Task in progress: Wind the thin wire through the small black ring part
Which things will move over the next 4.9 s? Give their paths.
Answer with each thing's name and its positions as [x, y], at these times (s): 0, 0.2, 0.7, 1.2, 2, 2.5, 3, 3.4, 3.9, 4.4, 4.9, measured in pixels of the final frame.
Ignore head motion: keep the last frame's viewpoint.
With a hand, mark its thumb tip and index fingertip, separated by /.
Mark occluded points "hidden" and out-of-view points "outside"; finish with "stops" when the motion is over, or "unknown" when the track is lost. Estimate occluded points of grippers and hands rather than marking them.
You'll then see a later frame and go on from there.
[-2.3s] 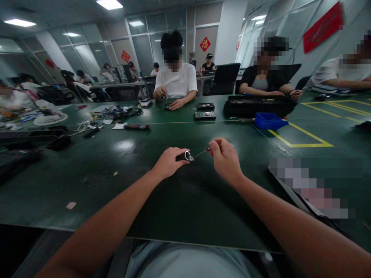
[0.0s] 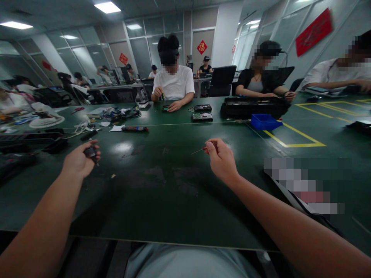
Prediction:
black cylindrical tool with silver rim: [90, 153] [75, 159] [36, 173] [52, 167] [162, 147] [182, 160] [178, 156] stops
thin red-handled screwdriver: [203, 149] [203, 149] [203, 150] [202, 150] [203, 150] [200, 150] [198, 151] [196, 151] [196, 154] stops
right hand: [208, 143]/[205, 146] [208, 143]/[205, 146] [207, 143]/[204, 147] [207, 143]/[204, 147] [207, 143]/[204, 147] [203, 146]/[201, 146] [206, 144]/[203, 145] [201, 147]/[199, 146] [199, 147]/[206, 159] [196, 152]/[204, 159] [195, 155]/[197, 156]

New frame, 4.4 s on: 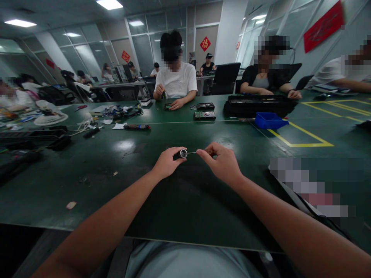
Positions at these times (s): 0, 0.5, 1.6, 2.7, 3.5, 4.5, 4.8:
right hand: [198, 151]/[206, 157] [198, 154]/[199, 154] [200, 151]/[194, 153] [202, 149]/[197, 147] [202, 148]/[199, 153] [211, 139]/[208, 145] [208, 141]/[205, 145]

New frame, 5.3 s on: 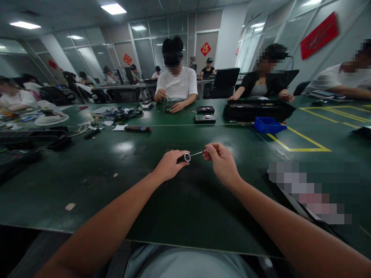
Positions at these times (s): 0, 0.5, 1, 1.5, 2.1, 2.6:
black cylindrical tool with silver rim: [184, 158] [183, 157] [183, 158] [185, 155] [181, 151] [192, 156]
thin red-handled screwdriver: [202, 151] [202, 152] [201, 154] [205, 152] [211, 146] [214, 143]
small round metal ring part: hidden hidden hidden [189, 154] [198, 160] [198, 160]
left hand: [188, 163]/[190, 154] [187, 163]/[189, 153] [187, 163]/[189, 153] [189, 160]/[193, 150] [186, 155]/[186, 148] [197, 158]/[197, 156]
right hand: [208, 145]/[205, 148] [204, 146]/[205, 152] [207, 148]/[202, 152] [213, 142]/[211, 148] [223, 139]/[218, 142] [228, 137]/[223, 139]

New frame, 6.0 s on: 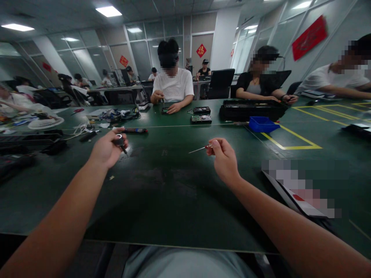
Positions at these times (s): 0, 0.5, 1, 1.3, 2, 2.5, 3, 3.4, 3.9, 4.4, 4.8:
black cylindrical tool with silver rim: [119, 142] [182, 156] [181, 162] [180, 158] stops
thin red-handled screwdriver: [205, 148] [207, 144] [203, 150] [199, 152] [198, 152] [196, 153] [196, 154] [196, 153] [196, 155] [197, 152] [200, 153]
left hand: [122, 137]/[123, 131] [184, 156]/[190, 150] [183, 166]/[188, 160] [184, 163]/[186, 153] stops
right hand: [214, 140]/[209, 143] [217, 139]/[213, 141] [208, 142]/[206, 147] [204, 145]/[202, 147] [202, 145]/[205, 153] [198, 150]/[205, 157] [197, 153]/[200, 154] [197, 156]/[195, 152] [200, 150]/[194, 151] [201, 149]/[198, 148] [208, 143]/[204, 148]

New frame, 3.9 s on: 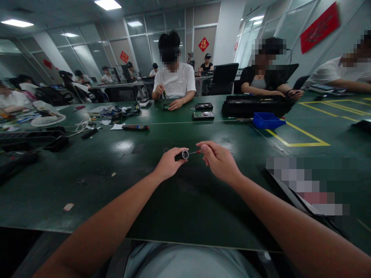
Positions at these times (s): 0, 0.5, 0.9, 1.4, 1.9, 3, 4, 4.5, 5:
small dark round insert: hidden hidden hidden hidden hidden hidden hidden [189, 156] [193, 162]
left hand: [186, 160]/[189, 150] [186, 159]/[189, 149] [186, 159]/[191, 149] [187, 160]/[190, 149] [186, 160]/[189, 150] [187, 160]/[189, 150] [186, 161]/[190, 151] [185, 162]/[190, 152] [183, 154]/[183, 145]
right hand: [202, 146]/[196, 147] [204, 146]/[201, 145] [210, 139]/[207, 145] [209, 140]/[206, 144] [203, 146]/[202, 148] [207, 143]/[203, 143] [210, 140]/[206, 145] [205, 144]/[204, 148] [209, 141]/[206, 144]

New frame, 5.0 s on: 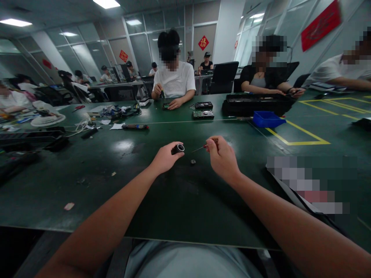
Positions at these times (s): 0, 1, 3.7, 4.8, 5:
black cylindrical tool with silver rim: [178, 149] [190, 158] [69, 153] [184, 160] [181, 156]
left hand: [183, 153]/[183, 144] [195, 162]/[194, 160] [71, 150]/[70, 145] [185, 166]/[190, 155] [184, 161]/[188, 153]

